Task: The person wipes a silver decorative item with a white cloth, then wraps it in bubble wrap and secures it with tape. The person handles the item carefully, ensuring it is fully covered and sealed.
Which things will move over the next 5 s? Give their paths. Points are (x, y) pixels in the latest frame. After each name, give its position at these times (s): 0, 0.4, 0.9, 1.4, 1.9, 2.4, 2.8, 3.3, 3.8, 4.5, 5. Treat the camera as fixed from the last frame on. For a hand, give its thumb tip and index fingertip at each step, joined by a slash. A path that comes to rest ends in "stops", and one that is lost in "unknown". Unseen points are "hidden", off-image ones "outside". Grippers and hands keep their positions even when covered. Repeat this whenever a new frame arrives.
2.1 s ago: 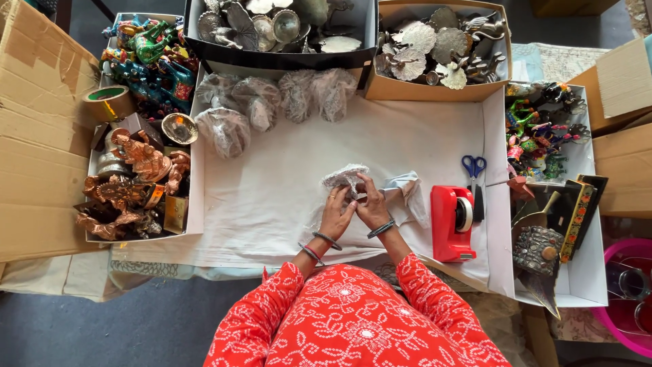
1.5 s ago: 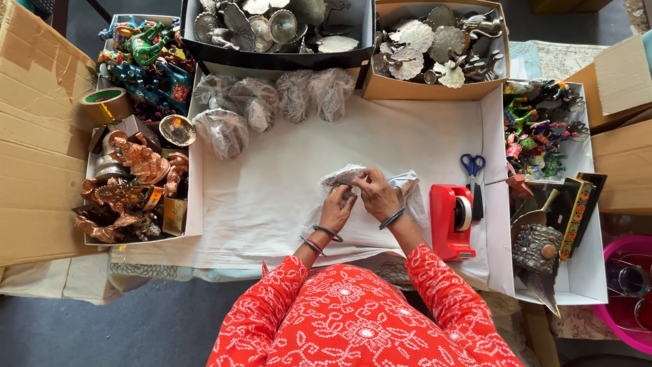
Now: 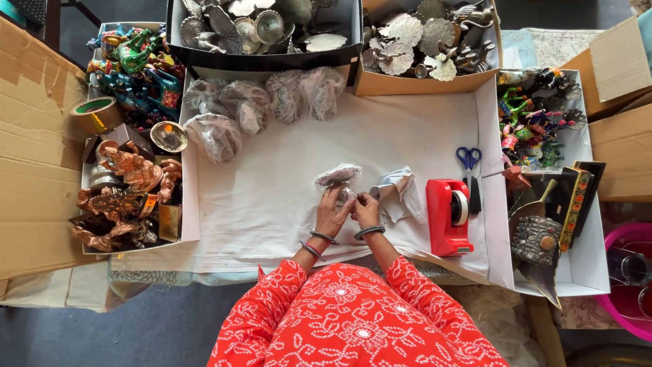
clear plastic wrap: (332, 196) (324, 198) (322, 195) (317, 192) (317, 192) (315, 195) (317, 194) (318, 192) (314, 194) (319, 198) (323, 195)
left hand: (353, 199)/(344, 184) (345, 202)/(339, 184) (346, 202)/(340, 190) (340, 197)/(332, 187) (340, 199)/(333, 189) (339, 201)/(337, 190) (340, 200)/(338, 189) (343, 198)/(339, 191) (343, 201)/(339, 192) (296, 203)/(273, 207) (323, 211)/(301, 186)
right hand: (353, 196)/(351, 200) (351, 205)/(351, 204) (351, 183)/(358, 174) (351, 184)/(362, 183) (346, 190)/(355, 173) (352, 194)/(359, 171) (351, 194)/(358, 168) (349, 192)/(356, 169) (340, 204)/(339, 188) (343, 207)/(343, 196) (342, 206)/(343, 195)

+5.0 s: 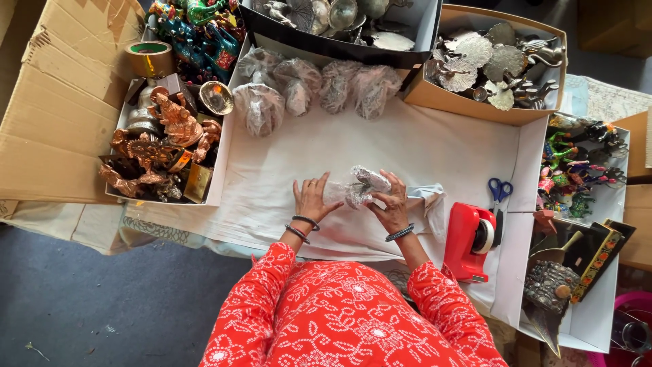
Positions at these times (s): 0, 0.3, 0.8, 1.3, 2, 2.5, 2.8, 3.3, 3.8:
clear plastic wrap: (346, 190) (359, 188) (361, 186) (362, 185) (357, 187) (366, 186) (369, 185) (369, 185) (367, 194)
left hand: (342, 205)/(326, 175) (346, 194)/(345, 181) (356, 196)/(362, 192) (355, 204)/(359, 192) (347, 186)/(346, 186) (355, 188)/(367, 178) (354, 189)/(364, 178) (355, 182)/(356, 145) (366, 190)/(367, 180)
right hand: (364, 205)/(368, 195) (363, 205)/(368, 195) (363, 203)/(366, 179) (368, 204)/(365, 190) (369, 206)/(368, 195) (375, 204)/(369, 191) (374, 189)/(384, 184) (380, 181)/(384, 180) (381, 176)/(381, 171)

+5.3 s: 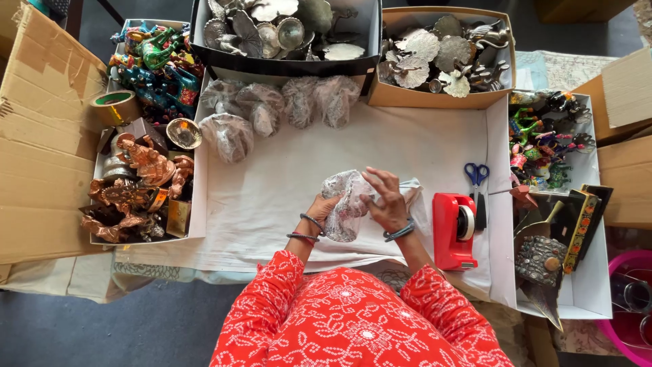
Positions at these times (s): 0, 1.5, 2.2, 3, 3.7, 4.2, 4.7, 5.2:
strip of clear tape: hidden hidden hidden hidden (472, 265) (473, 279) (365, 201) (343, 192)
right hand: (360, 195)/(364, 174) (349, 195)/(355, 196) (347, 213)/(347, 195) (476, 246)/(477, 246) (476, 267)/(473, 271) (473, 277)/(475, 282) (370, 203)/(372, 207) (343, 191)/(347, 195)

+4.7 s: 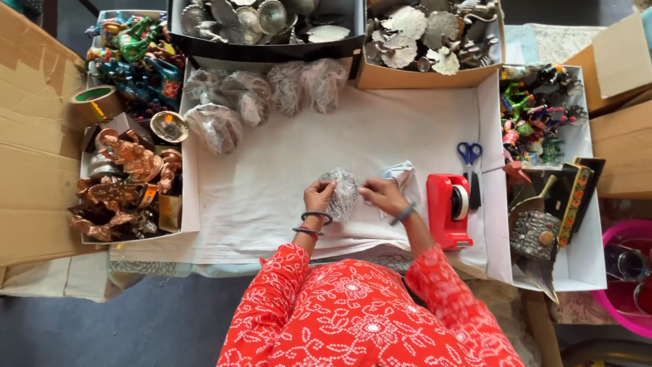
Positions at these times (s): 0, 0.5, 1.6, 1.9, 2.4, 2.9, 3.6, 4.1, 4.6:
strip of clear tape: (357, 190) (335, 181) (331, 178) (330, 180) (332, 179) (333, 180) (338, 178) (338, 187) hidden
left hand: (335, 182)/(334, 183) (333, 183)/(334, 183) (332, 185)/(324, 181) (331, 184)/(321, 177) (331, 184)/(330, 182) (330, 184)/(330, 181) (331, 185)/(330, 182) (327, 185)/(326, 186) (313, 193)/(313, 175)
right hand: (361, 191)/(364, 195) (335, 181)/(339, 184) (333, 175)/(336, 173) (332, 179)/(337, 182) (333, 178)/(338, 181) (338, 182)/(338, 179) (341, 174)/(344, 173) (346, 192)/(342, 186) (353, 198)/(352, 184)

